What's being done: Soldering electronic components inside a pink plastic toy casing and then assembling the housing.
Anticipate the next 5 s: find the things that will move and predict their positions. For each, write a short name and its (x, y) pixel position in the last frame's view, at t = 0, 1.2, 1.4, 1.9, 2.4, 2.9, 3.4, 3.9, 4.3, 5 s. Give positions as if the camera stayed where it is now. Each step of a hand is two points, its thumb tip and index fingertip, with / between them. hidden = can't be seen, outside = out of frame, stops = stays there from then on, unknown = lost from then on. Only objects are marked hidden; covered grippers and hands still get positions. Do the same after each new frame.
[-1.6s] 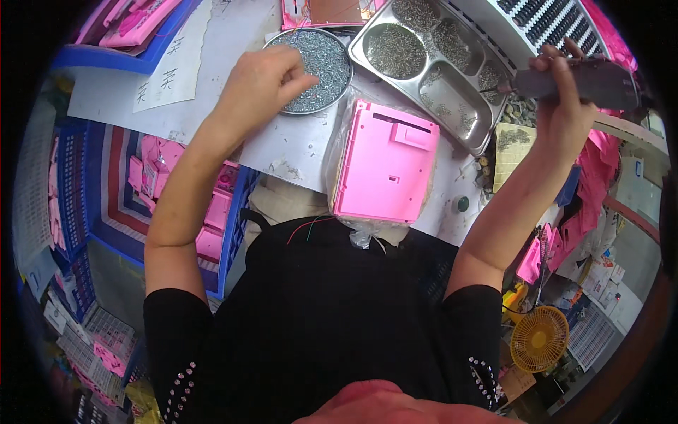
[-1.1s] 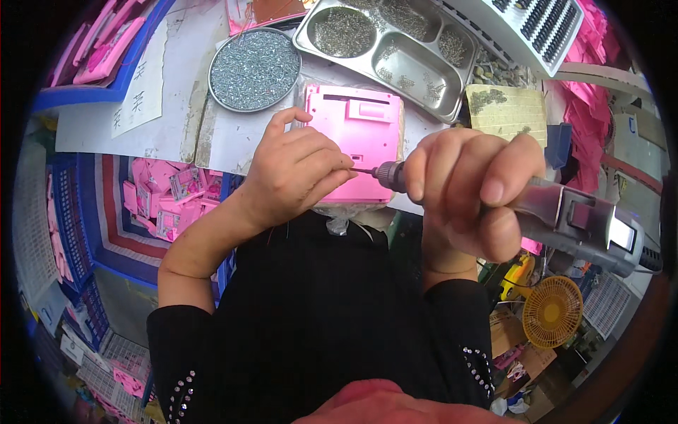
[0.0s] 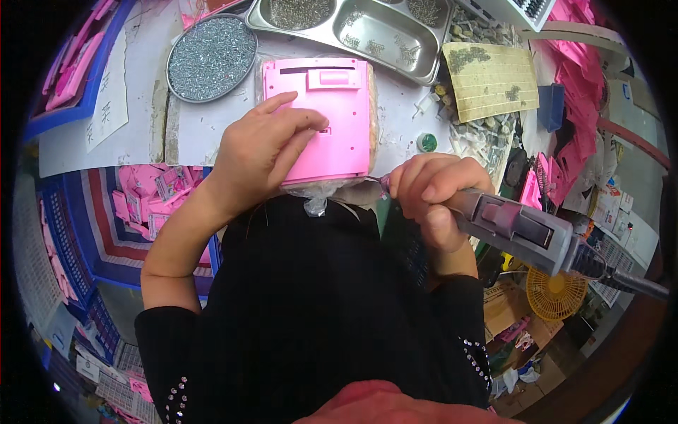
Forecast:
grey electric screwdriver: (493, 220) (483, 142) (471, 141) (469, 28) (488, 106) (517, 101) (393, 61) outside outside (332, 12)
left hand: (313, 133)/(320, 124) (321, 153)/(310, 149) (320, 152)/(311, 147) (320, 153)/(314, 149) (319, 155)/(313, 149) (320, 153)/(318, 144) (300, 142)/(289, 127) (217, 55)/(207, 59) (280, 159)/(269, 150) (290, 164)/(283, 153)
right hand: (421, 220)/(432, 195) (383, 131)/(408, 128) (362, 132)/(387, 128) (373, 28)/(389, 37) (390, 113)/(406, 107) (510, 175)/(465, 121) (358, 170)/(340, 103) (265, 10)/(277, 0) (241, 34)/(259, 23) (233, 76)/(267, 65)

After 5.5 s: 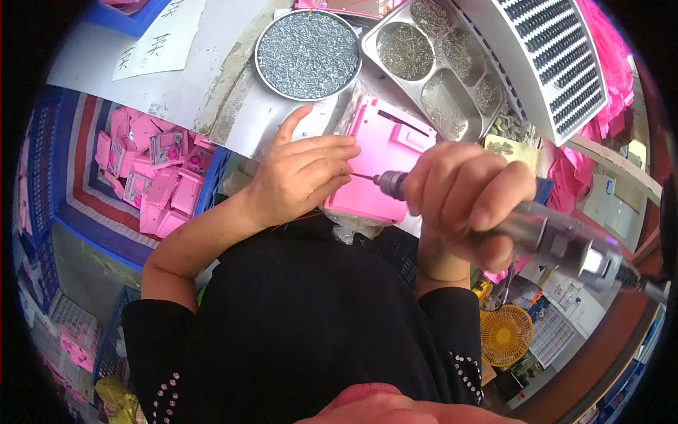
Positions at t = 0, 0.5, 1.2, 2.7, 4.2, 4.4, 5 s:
grey electric screwdriver: (524, 225) (500, 248) (425, 252) (549, 287) (541, 256) (554, 273) (554, 214)
closed pink toy casing: (381, 161) (375, 162) (375, 162) (396, 177) (390, 173) (248, 97) hidden
left hand: (345, 178)/(342, 171) (341, 156)/(336, 138) (321, 81)/(305, 74) (340, 185)/(369, 175) (398, 139)/(411, 117) (195, 103)/(176, 86) (196, 32)/(175, 14)
right hand: (500, 259)/(483, 213) (441, 259)/(441, 220) (337, 215)/(360, 210) (526, 279)/(521, 254) (508, 241)/(510, 229) (545, 261)/(545, 248) (536, 198)/(535, 178)

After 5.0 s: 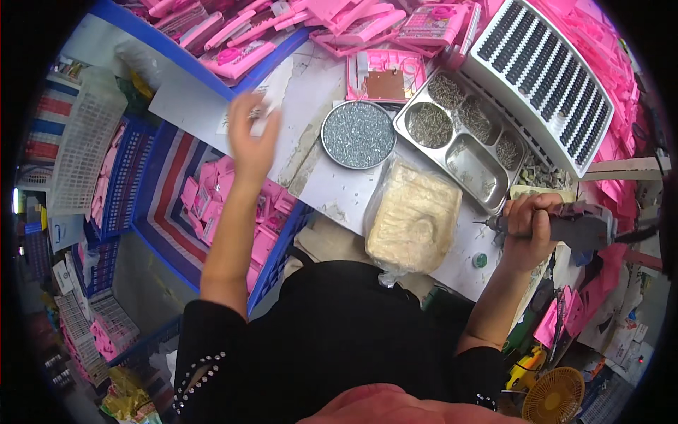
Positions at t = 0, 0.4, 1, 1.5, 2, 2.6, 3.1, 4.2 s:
grey electric screwdriver: (561, 225) (572, 213) (591, 153) stops
open pink casing with circuit board: hidden hidden (506, 42) (412, 218) (416, 215) (417, 215) (412, 215) (412, 218)
left hand: (278, 112)/(263, 97) outside (472, 52)/(468, 36) (384, 264)/(389, 261) (397, 262)/(394, 255) (413, 264)/(420, 250) (364, 236)/(360, 233) (360, 255)/(365, 247)
right hand: (541, 215)/(539, 200) (541, 199)/(549, 185) (537, 203)/(507, 164) (437, 226)/(456, 205) (445, 221)/(457, 204) (432, 264)/(437, 252) (390, 263)/(397, 239) (446, 212)/(452, 208)

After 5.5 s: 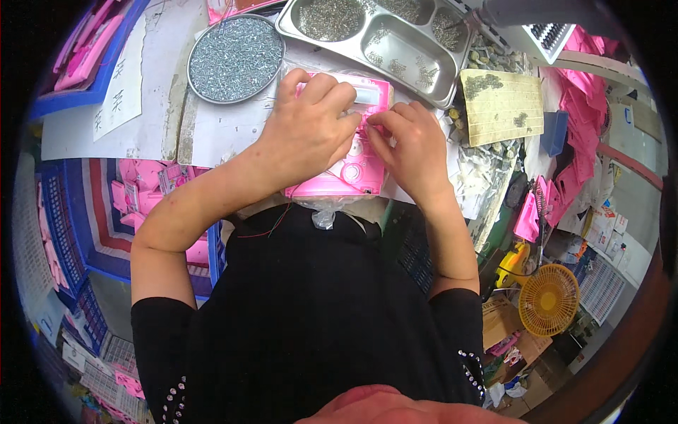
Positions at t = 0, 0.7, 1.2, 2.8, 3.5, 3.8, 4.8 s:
left hand: (347, 132)/(353, 120) (330, 140)/(326, 134) (320, 134)/(322, 128) (303, 177)/(309, 168) (333, 194)/(345, 178) (336, 197)/(348, 176) (428, 47)/(421, 38)
right hand: (371, 132)/(377, 128) (361, 130)/(357, 120) (371, 138)/(358, 125) (539, 8)/outside (366, 176)/(370, 163) (442, 136)/(437, 122) (449, 168)/(456, 154)

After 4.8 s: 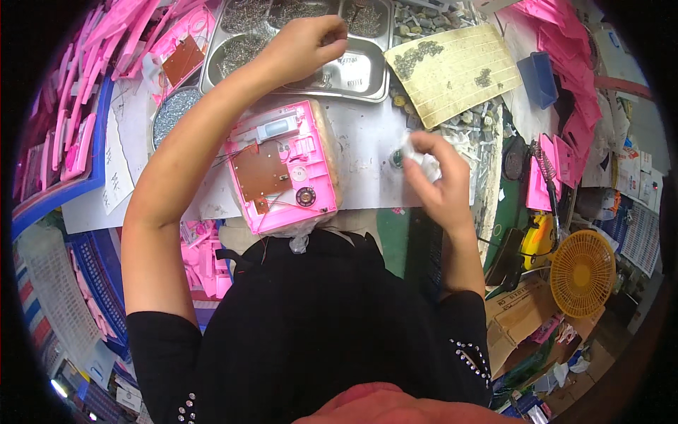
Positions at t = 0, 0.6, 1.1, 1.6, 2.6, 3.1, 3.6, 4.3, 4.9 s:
white plastic plunger piece: (420, 159) (414, 92) (343, 204) (345, 208) (376, 161) (350, 175) (309, 170) (314, 176) (314, 176)
left hand: (345, 45)/(340, 39) (366, 72)/(371, 67) (297, 189)/(301, 183) (304, 212)/(305, 204) (315, 167)/(310, 164) (294, 165)/(291, 159) (284, 175)/(281, 168) (286, 196)/(291, 187) (284, 194)/(284, 186)
right hand: (406, 161)/(409, 144) (418, 108)/(415, 87) (347, 216)/(346, 196) (359, 213)/(354, 188) (378, 177)/(384, 153) (361, 186)/(360, 163) (327, 179)/(314, 164) (340, 180)/(337, 153) (446, 148)/(449, 136)

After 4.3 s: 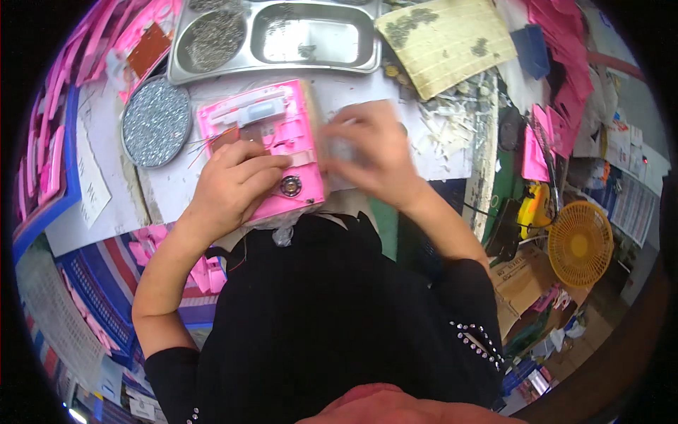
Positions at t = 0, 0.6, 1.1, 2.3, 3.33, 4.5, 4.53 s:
small grey plastic button piece: hidden hidden (423, 113) (431, 131) (346, 162) (312, 182) (311, 182)
left hand: (272, 184)/(276, 174) (270, 182)/(268, 174) (274, 182)/(277, 169) (433, 50)/(431, 42) (316, 184)/(316, 164) (299, 190)/(292, 183) (299, 189)/(291, 182)
right hand: (329, 161)/(324, 131) (439, 118)/(440, 105) (417, 120)/(428, 108) (427, 146)/(435, 120) (353, 178)/(345, 139) (321, 186)/(317, 178) (320, 186)/(315, 177)

